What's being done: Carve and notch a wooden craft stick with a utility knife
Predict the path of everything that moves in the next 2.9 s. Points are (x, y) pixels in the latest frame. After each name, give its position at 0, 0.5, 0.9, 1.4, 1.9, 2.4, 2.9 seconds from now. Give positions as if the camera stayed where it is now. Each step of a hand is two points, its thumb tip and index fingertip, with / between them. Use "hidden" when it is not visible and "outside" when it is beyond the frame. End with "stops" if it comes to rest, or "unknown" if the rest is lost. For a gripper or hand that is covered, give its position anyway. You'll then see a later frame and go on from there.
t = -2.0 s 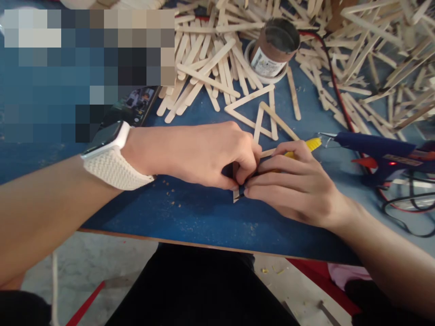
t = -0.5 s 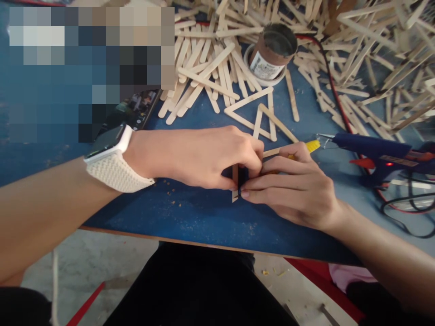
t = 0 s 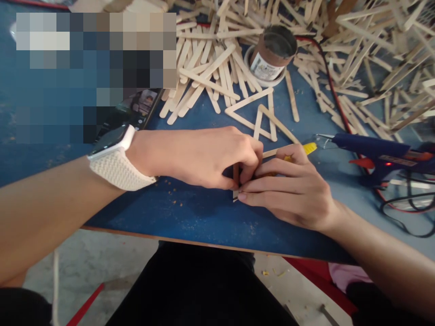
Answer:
left hand: (235, 185)/(242, 194) (236, 186)/(238, 194) (235, 186)/(242, 195) (234, 188)/(231, 195) (238, 190)/(233, 195) (237, 191)/(233, 195) (236, 191)/(224, 187)

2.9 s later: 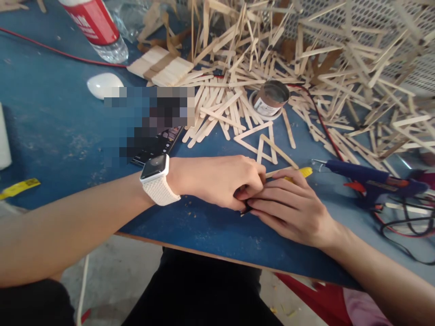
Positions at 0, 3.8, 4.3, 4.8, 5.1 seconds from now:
left hand: (244, 205)/(235, 201) (253, 206)/(260, 194) unknown
right hand: (253, 207)/(250, 208) (260, 237)/(232, 203) (242, 236)/(218, 200) outside/(85, 228) outside

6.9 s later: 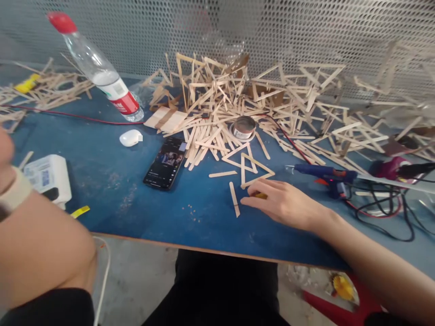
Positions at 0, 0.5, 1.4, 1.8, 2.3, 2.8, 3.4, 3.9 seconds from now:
yellow utility knife: (260, 195) (264, 193) (269, 191) (267, 186) stops

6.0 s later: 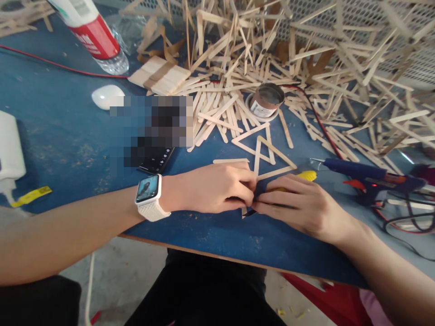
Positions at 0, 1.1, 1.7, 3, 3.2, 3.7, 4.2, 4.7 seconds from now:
yellow utility knife: (284, 190) (288, 187) (289, 187) (289, 198) (289, 198) (286, 200) (289, 198) (286, 198)
right hand: (269, 209)/(256, 209) (276, 206)/(261, 203) (276, 205)/(259, 205) (266, 208)/(256, 210) (267, 209)/(253, 211) (256, 212)/(249, 216) (264, 209)/(253, 210) (257, 212)/(249, 214)

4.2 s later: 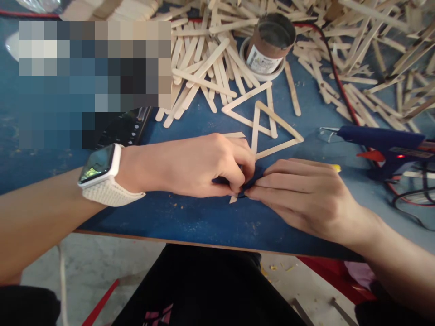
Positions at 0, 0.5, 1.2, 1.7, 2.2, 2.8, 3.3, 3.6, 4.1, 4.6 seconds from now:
left hand: (241, 190)/(232, 205) (240, 188)/(232, 203) (242, 190)/(231, 203) (243, 189)/(232, 202) (241, 189)/(231, 203) (235, 191)/(229, 204) (238, 193)/(235, 204) (234, 192)/(232, 205) (243, 192)/(238, 200) (249, 183)/(242, 190)
right hand: (260, 194)/(247, 197) (252, 198)/(243, 201) (255, 197)/(243, 200) (251, 196)/(245, 199) (248, 197)/(242, 200) (255, 195)/(248, 197) (261, 195)/(251, 196) (257, 193)/(249, 195) stops

